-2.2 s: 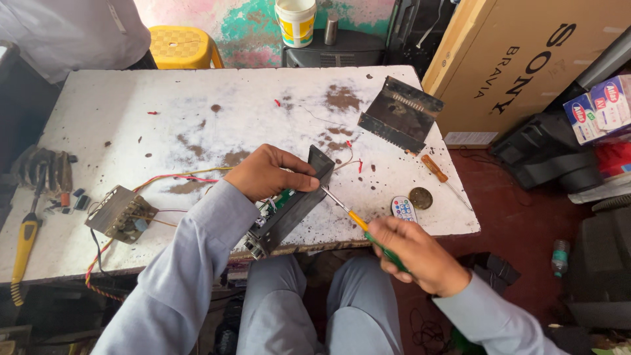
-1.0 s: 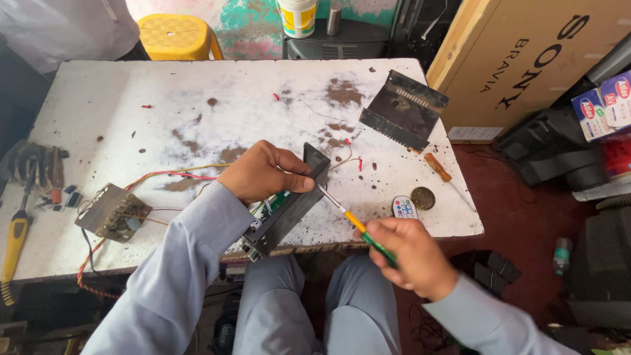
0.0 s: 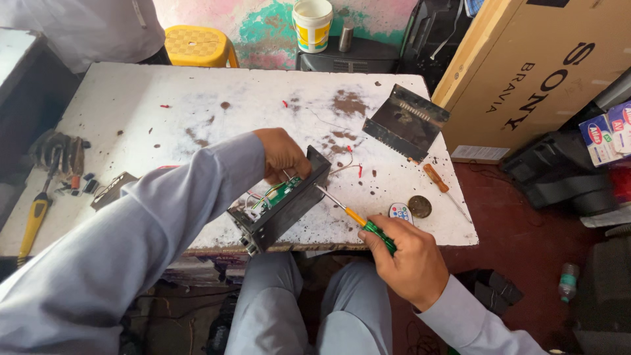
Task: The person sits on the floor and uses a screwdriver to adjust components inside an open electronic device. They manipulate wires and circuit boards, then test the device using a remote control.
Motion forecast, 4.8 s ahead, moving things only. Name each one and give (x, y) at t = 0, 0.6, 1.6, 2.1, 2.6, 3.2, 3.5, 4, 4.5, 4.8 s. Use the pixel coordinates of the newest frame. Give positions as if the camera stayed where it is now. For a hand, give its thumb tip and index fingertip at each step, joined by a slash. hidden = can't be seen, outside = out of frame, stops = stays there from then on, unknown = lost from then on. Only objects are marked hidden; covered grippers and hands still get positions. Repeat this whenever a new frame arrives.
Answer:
green and yellow screwdriver: (359, 220) (355, 223) (361, 225) (437, 206) (432, 207) stops
open black amplifier chassis with circuit boards: (282, 203) (280, 204) (284, 204) (281, 203) (300, 211) (323, 215) (324, 215) (323, 214) (322, 210) (323, 206)
left hand: (306, 173)/(301, 170) (308, 177)/(303, 177) (309, 176)/(300, 177) (305, 172)/(306, 172) (325, 193)/(323, 181) (340, 215)/(344, 204) (317, 263)/(312, 240) (311, 257)/(309, 241) (315, 252)/(310, 239) (316, 251)/(305, 232)
right hand: (365, 232)/(371, 218) (366, 226)/(368, 220) (370, 225)/(355, 238) (433, 217)/(437, 203) (388, 229)/(391, 216) (356, 245)/(352, 229) (356, 247)/(357, 231) (354, 244)/(356, 235) (367, 242)/(365, 231) (373, 241)/(372, 228)

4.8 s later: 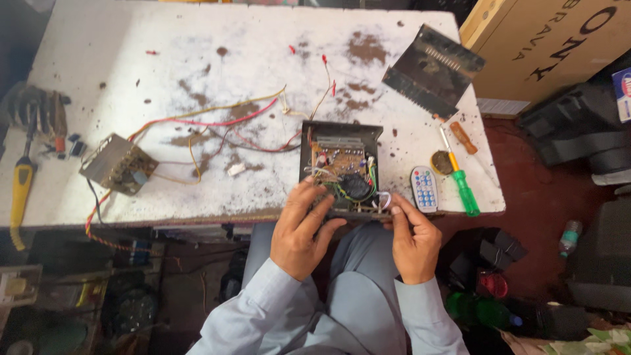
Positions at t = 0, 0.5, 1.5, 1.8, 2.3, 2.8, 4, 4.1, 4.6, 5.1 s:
left hand: (338, 222)/(328, 202) (304, 232)/(324, 233) (314, 222)/(316, 226) (311, 221)/(315, 227) (308, 225)/(320, 227) (298, 221)/(312, 225) (315, 225)/(329, 225) (316, 224)/(327, 224) stops
right hand: (396, 208)/(395, 193) (383, 243)/(380, 237) (376, 248)/(373, 244) (374, 252)/(372, 247) (376, 260)/(372, 256) (375, 265)/(371, 261) (371, 269)/(368, 265) (371, 269)/(368, 265) (368, 265)/(365, 262) (366, 266)/(363, 262)

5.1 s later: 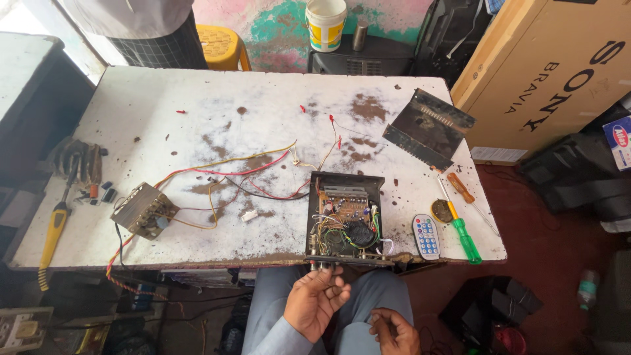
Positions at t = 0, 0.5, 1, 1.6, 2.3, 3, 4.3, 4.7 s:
left hand: (326, 268)/(336, 272) (324, 269)/(335, 273) (324, 269)/(334, 273) (313, 280)/(319, 286) (315, 264)/(331, 272) (336, 280)/(336, 289) (348, 262)/(350, 246) (347, 260)/(349, 248)
right hand: (376, 318)/(373, 314) (377, 322)/(374, 319) (371, 314)/(367, 309) (395, 274)/(407, 255) (393, 264)/(400, 247) (394, 250)/(395, 238) (392, 248)/(397, 229) (393, 250)/(393, 238)

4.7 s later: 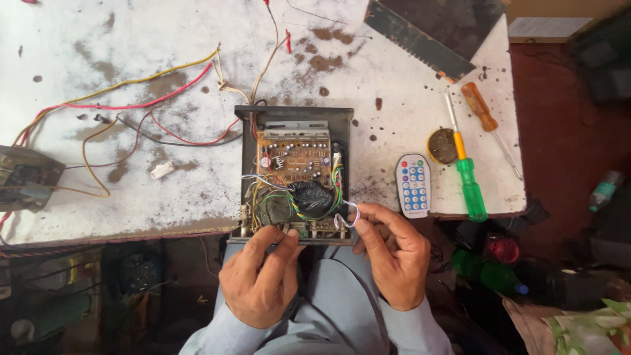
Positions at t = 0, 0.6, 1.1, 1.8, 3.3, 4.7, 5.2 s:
open black amplifier chassis with circuit boards: (295, 176) (295, 165) (298, 157) stops
small white remote control: (414, 185) (409, 189) (365, 260) (358, 260) (355, 263) stops
left hand: (293, 246)/(292, 234) (302, 243)/(301, 228) (298, 290)/(298, 280) (267, 335)/(266, 327) (268, 327)/(265, 318) stops
right hand: (362, 225)/(365, 205) (395, 207)/(436, 183) (366, 282)/(360, 250) (357, 278)/(345, 260) (354, 278)/(340, 265) (353, 279)/(341, 263) (358, 284)/(339, 264)

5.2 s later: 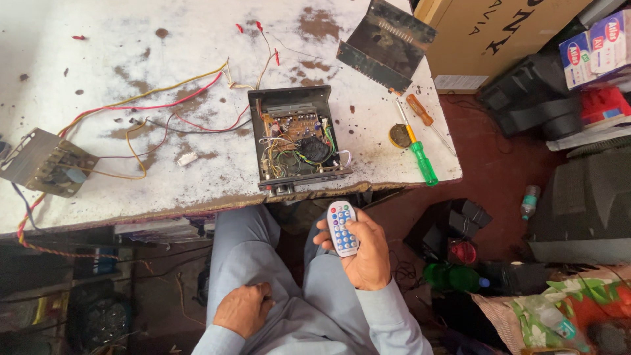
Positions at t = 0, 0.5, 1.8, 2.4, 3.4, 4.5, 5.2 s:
open black amplifier chassis with circuit boards: (296, 137) (296, 137) (299, 126) (301, 126) (310, 119) (299, 136) (295, 138)
left hand: (271, 302)/(267, 297) (271, 302)/(268, 297) (325, 193)/(355, 141) (328, 190)/(350, 148) (298, 166)/(319, 141) (271, 196)/(292, 196) (271, 194)/(291, 193)

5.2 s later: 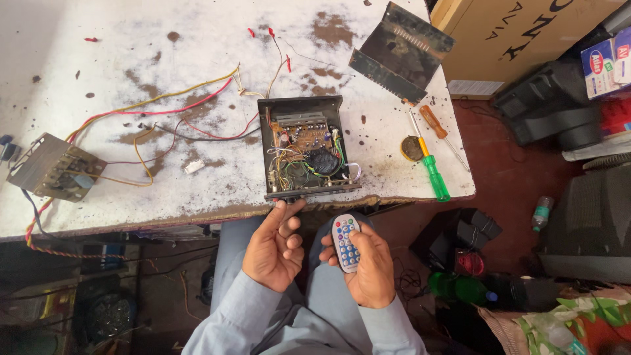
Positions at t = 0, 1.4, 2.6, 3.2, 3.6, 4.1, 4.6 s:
open black amplifier chassis with circuit boards: (305, 148) (305, 147) (305, 148) (304, 148) (306, 148) (302, 149) (293, 161)
small white remote control: (347, 244) (347, 245) (345, 247) (345, 246) (385, 219) (393, 174) (393, 171)
left hand: (278, 205)/(298, 203) (277, 204)/(295, 203) (278, 204)/(296, 205) (276, 204)/(296, 205) (278, 205)/(294, 205) (274, 207)/(290, 207) (242, 212)/(259, 218)
right hand: (354, 232)/(337, 226) (354, 232)/(337, 227) (352, 236)/(334, 229) (352, 236)/(335, 229) (387, 211)/(376, 200) (393, 171)/(411, 152) (333, 223)/(335, 211)

